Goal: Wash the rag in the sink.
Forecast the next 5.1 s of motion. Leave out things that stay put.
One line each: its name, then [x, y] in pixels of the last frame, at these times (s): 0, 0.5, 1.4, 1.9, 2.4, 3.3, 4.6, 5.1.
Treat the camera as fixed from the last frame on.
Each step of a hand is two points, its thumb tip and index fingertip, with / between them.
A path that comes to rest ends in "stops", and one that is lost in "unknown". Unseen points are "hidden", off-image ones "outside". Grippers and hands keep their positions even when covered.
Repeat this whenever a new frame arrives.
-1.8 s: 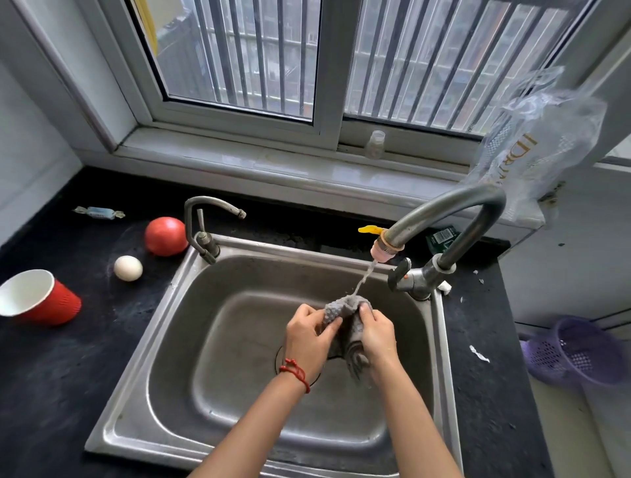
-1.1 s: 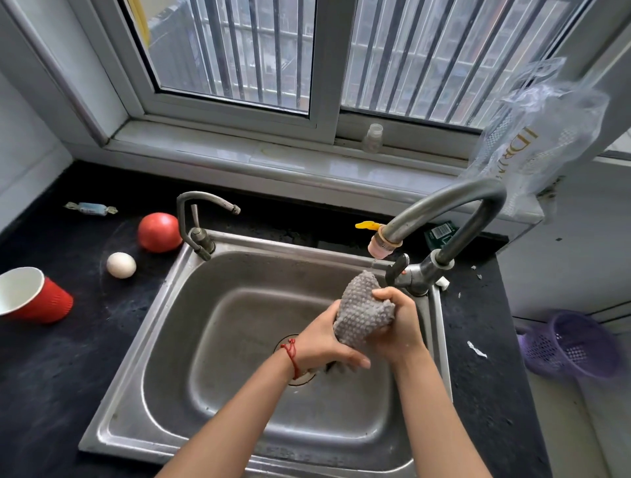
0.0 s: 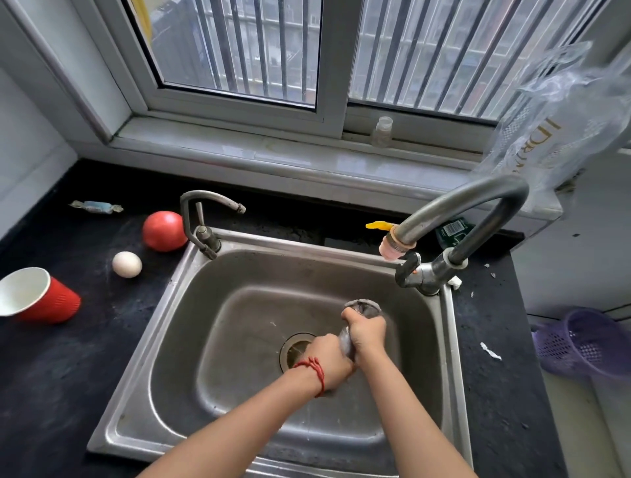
gray textured rag: [353, 327] [344, 328] [337, 350] [344, 350] [317, 370] [336, 339] [336, 360] [347, 348]
left hand: [346, 356]/[343, 361] [350, 334]/[337, 332] [326, 351]/[321, 336] [329, 361]/[334, 340] [343, 343]/[360, 373] [326, 339]/[322, 328] [327, 354]/[326, 338] [338, 366]/[324, 355]
right hand: [341, 313]/[347, 314] [352, 321]/[358, 300] [351, 354]/[349, 346] [353, 371]/[341, 365] [346, 323]/[348, 323] [348, 349]/[345, 347] [342, 372]/[335, 374] [323, 334]/[343, 337]

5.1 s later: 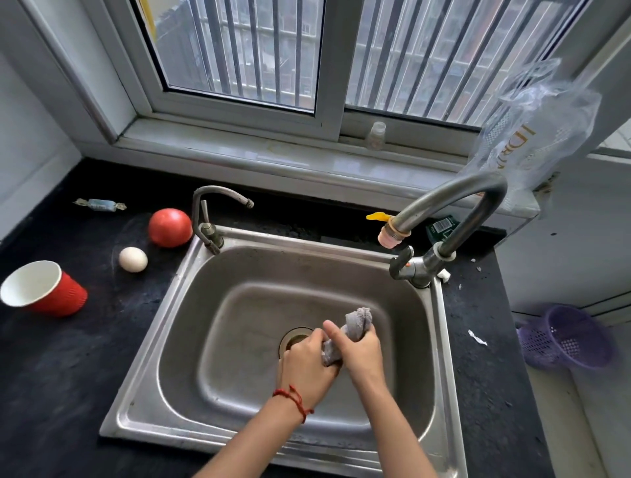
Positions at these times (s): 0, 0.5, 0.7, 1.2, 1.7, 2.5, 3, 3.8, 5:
gray textured rag: [347, 334] [337, 334] [336, 329] [337, 325] [334, 332] [324, 320] [317, 318] [328, 347] [290, 330]
left hand: [339, 350]/[325, 342] [339, 343]/[341, 352] [329, 331]/[337, 348] [331, 308]/[332, 311] [293, 290]/[305, 291] [288, 312]/[281, 263] [276, 315]/[276, 305] [327, 339]/[333, 334] [293, 324]/[282, 309]
right hand: [325, 321]/[342, 324] [363, 313]/[347, 304] [357, 304]/[356, 307] [354, 306]/[352, 306] [390, 293]/[382, 296] [362, 320]/[395, 278] [352, 326]/[356, 318] [379, 288]/[332, 301] [307, 313]/[278, 318]

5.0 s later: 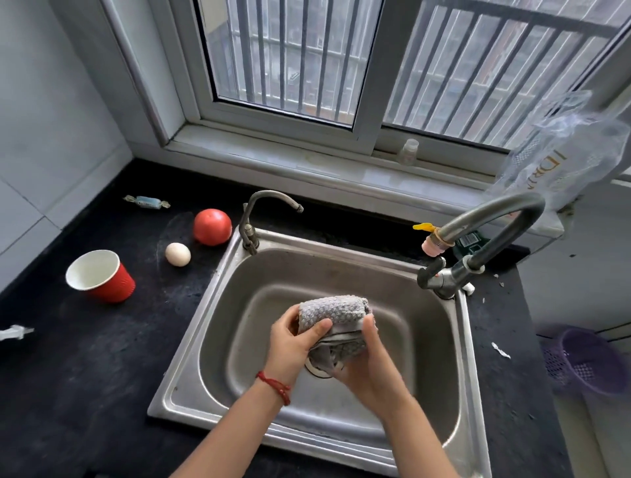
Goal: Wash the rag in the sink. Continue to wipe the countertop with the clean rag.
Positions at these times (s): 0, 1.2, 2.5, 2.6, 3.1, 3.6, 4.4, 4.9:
gray textured rag: [334, 327] outside hidden hidden hidden hidden hidden hidden
left hand: [336, 322]/[325, 307] outside unknown
right hand: [356, 312]/[320, 316] outside unknown

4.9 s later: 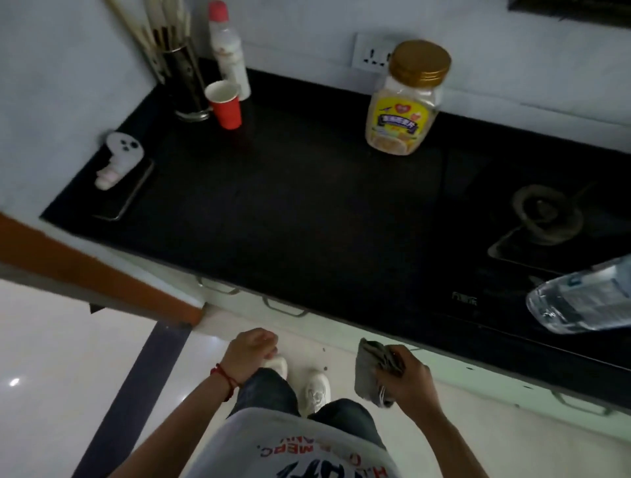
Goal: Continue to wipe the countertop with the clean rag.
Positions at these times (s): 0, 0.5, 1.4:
gray textured rag: [376, 372] [373, 220] [379, 171]
left hand: [281, 336]/[277, 348] [293, 246]/[291, 226] [295, 236]/[291, 229]
right hand: [379, 373]/[380, 357] [375, 220]/[384, 205] [370, 189]/[370, 168]

